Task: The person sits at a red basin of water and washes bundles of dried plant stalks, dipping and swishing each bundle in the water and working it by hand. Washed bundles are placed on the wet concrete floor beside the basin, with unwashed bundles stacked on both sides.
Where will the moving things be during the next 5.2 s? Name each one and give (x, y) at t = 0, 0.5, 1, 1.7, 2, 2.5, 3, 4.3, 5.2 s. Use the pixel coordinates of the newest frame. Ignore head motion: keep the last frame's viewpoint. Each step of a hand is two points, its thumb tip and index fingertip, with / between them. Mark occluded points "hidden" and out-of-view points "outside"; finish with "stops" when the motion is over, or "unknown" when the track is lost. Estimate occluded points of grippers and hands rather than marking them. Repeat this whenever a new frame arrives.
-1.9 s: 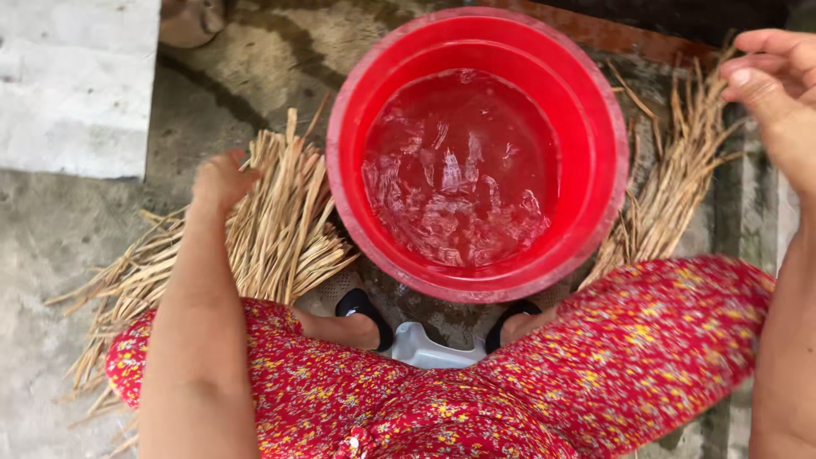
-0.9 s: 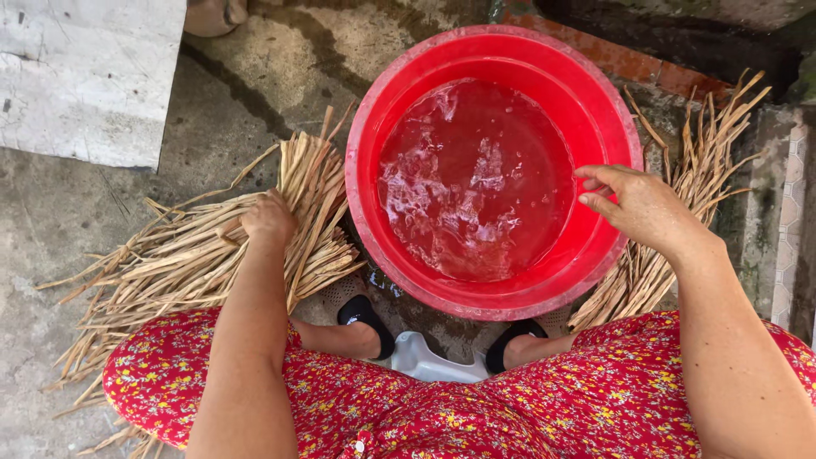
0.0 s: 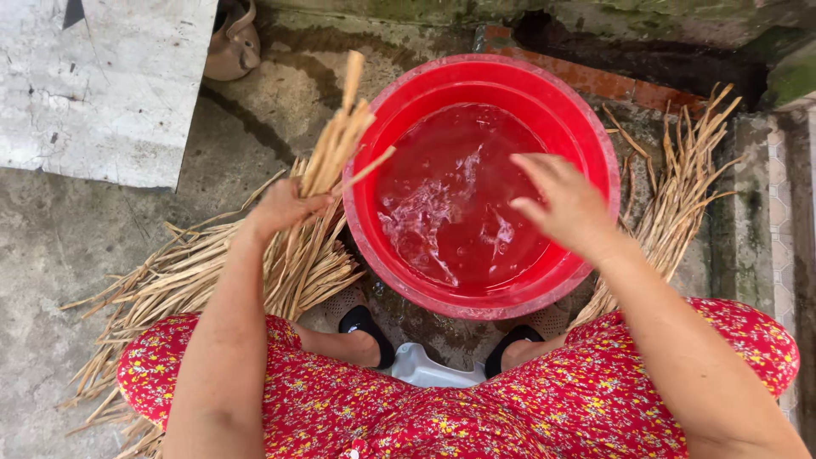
bundle of dried plant stalks: (306, 198) (373, 266) (543, 63) (437, 176) (430, 179) (425, 191) (440, 212) (480, 202) (379, 148)
left hand: (331, 203)/(319, 199) (411, 277)/(420, 240) (303, 215)/(273, 180) (359, 179)/(356, 150) (390, 206)/(395, 191) (413, 244)/(414, 230) (435, 265)/(420, 260) (475, 266)/(469, 268) (418, 172)/(418, 172)
right hand: (515, 206)/(515, 157) (454, 232)/(443, 218) (560, 155)/(564, 138) (440, 253)/(453, 227) (480, 230)/(491, 239) (456, 264)/(455, 260) (434, 287)/(430, 282) (459, 220)/(456, 218) (481, 220)/(443, 222)

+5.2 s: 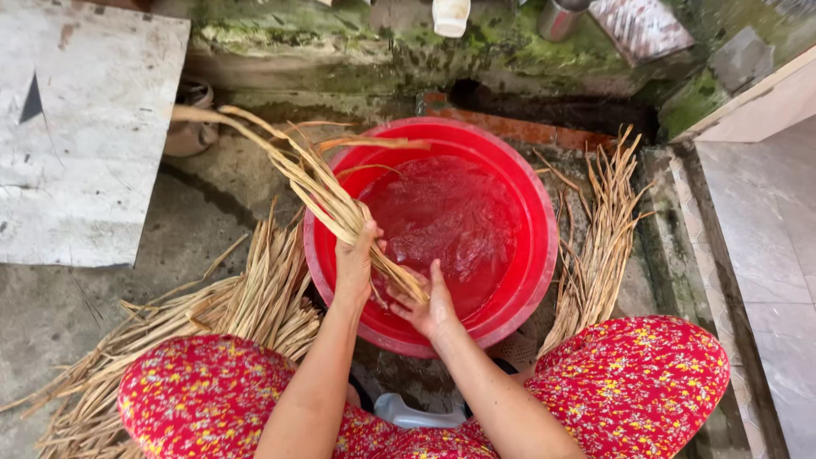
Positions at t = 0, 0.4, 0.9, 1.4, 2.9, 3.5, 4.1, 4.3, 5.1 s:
bundle of dried plant stalks: (334, 207) (372, 227) (358, 227) (362, 233) (334, 241) (338, 241) (337, 242) (349, 247) (463, 258)
left hand: (372, 225)/(373, 225) (406, 251)/(410, 263) (387, 249)/(393, 245) (394, 265)/(400, 258) (377, 251)/(367, 248) (381, 249)/(373, 246) (378, 250)/(375, 243) (396, 263)/(392, 254) (451, 352)/(442, 361)
right hand: (439, 263)/(405, 269) (439, 267)/(415, 267) (419, 271)/(405, 276) (444, 249)/(435, 251) (399, 306)/(406, 301) (398, 299)/(402, 297) (431, 272)/(430, 271) (439, 271)/(421, 269) (454, 245)/(451, 246)

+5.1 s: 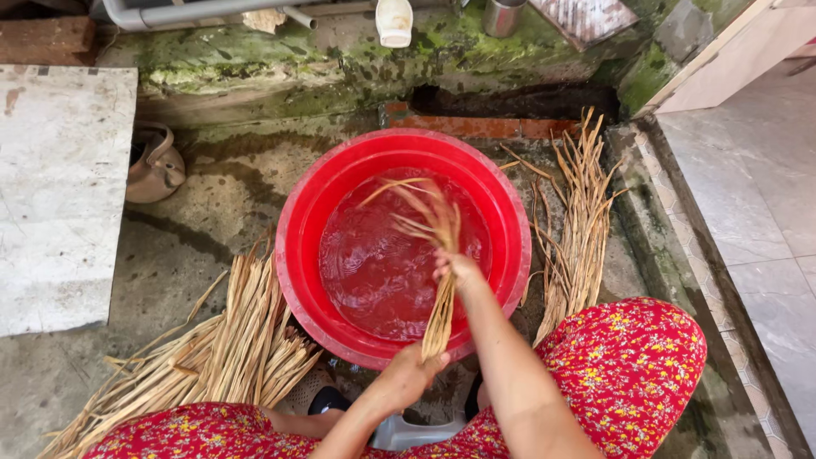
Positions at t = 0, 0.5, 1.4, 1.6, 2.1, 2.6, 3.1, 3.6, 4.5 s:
bundle of dried plant stalks: (446, 261) (367, 245) (358, 219) (371, 243) (404, 257) (376, 233) (383, 261) (393, 249) (515, 230)
left hand: (445, 359)/(439, 368) (307, 309)/(325, 321) (375, 297)/(364, 293) (418, 329)/(413, 326) (447, 333)/(437, 336) (360, 290)/(367, 301) (423, 324)/(419, 313) (391, 301)/(387, 305) (383, 209)/(354, 205)
right hand: (437, 249)/(435, 251) (505, 212)/(475, 215) (469, 266)/(471, 271) (398, 289)/(408, 286) (409, 269)/(407, 278) (461, 219)/(434, 226) (394, 303)/(394, 309) (415, 305)/(413, 301) (631, 254)/(620, 247)

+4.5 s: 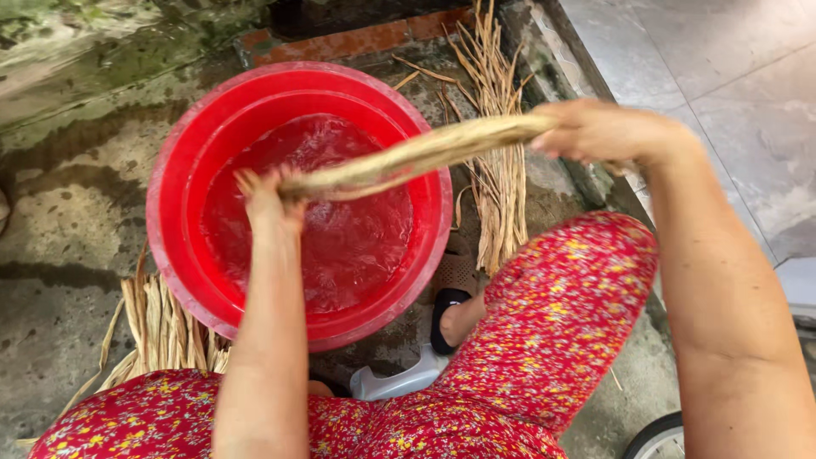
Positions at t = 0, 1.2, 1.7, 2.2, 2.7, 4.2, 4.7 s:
bundle of dried plant stalks: (421, 153) (505, 116) hidden hidden hidden hidden hidden
bundle of dried plant stalks: hidden hidden hidden (185, 349) (129, 348) (289, 141) (274, 195)
left hand: (272, 170)/(239, 174) (95, 283)/(93, 274) (186, 360)/(148, 358) (211, 353)/(159, 346) (142, 334)/(123, 325) (64, 300)/(3, 287) (282, 274)/(272, 259)
right hand: (536, 148)/(526, 143) (526, 176)/(534, 164) (385, 159)/(369, 134) (403, 176)/(388, 151) (394, 176)/(378, 148) (347, 237)/(348, 216) (335, 277)/(337, 258)

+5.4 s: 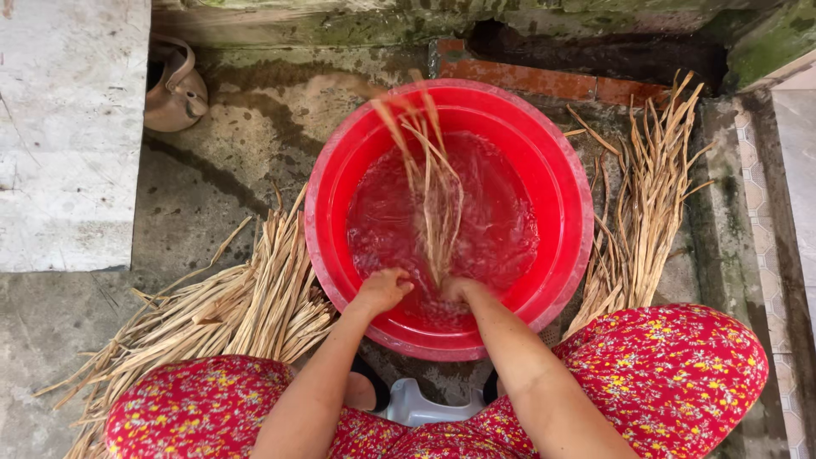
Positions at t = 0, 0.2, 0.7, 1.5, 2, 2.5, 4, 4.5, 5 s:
bundle of dried plant stalks: (433, 204) (436, 188) (438, 197) (432, 223) (397, 265) (426, 186) (441, 227) (427, 233) (467, 253)
left hand: (412, 286)/(405, 275) (416, 256)/(402, 257) (424, 241)/(426, 260) (407, 274)/(410, 298) (327, 300)/(351, 312) (425, 259)/(415, 249) (469, 310)/(459, 305) (390, 271)/(409, 291) (450, 309)/(443, 336)
right hand: (426, 294)/(429, 288) (421, 247)/(420, 252) (413, 231)/(412, 236) (407, 227)/(405, 228) (531, 203)/(517, 203) (432, 247)/(430, 239) (435, 247)/(430, 246) (527, 175)/(493, 181) (480, 200)/(471, 202)

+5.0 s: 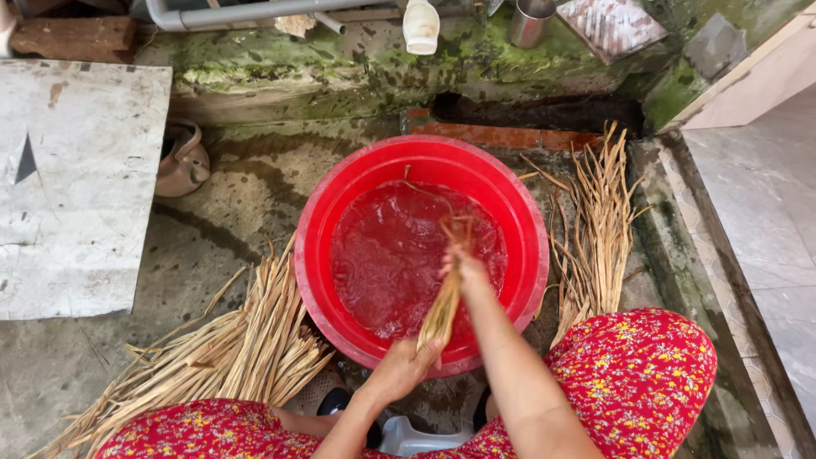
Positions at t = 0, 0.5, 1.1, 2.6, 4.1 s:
bundle of dried plant stalks: (447, 291) (385, 249) (423, 261) (409, 252) (375, 270)
left hand: (434, 340)/(430, 370) (386, 296)/(399, 308) (419, 305)/(427, 317) (429, 328)/(415, 318) (398, 284)/(399, 283)
right hand: (457, 244)/(449, 246) (413, 244)/(388, 260) (461, 234)/(436, 249) (420, 296)/(425, 299) (414, 354)/(417, 351)

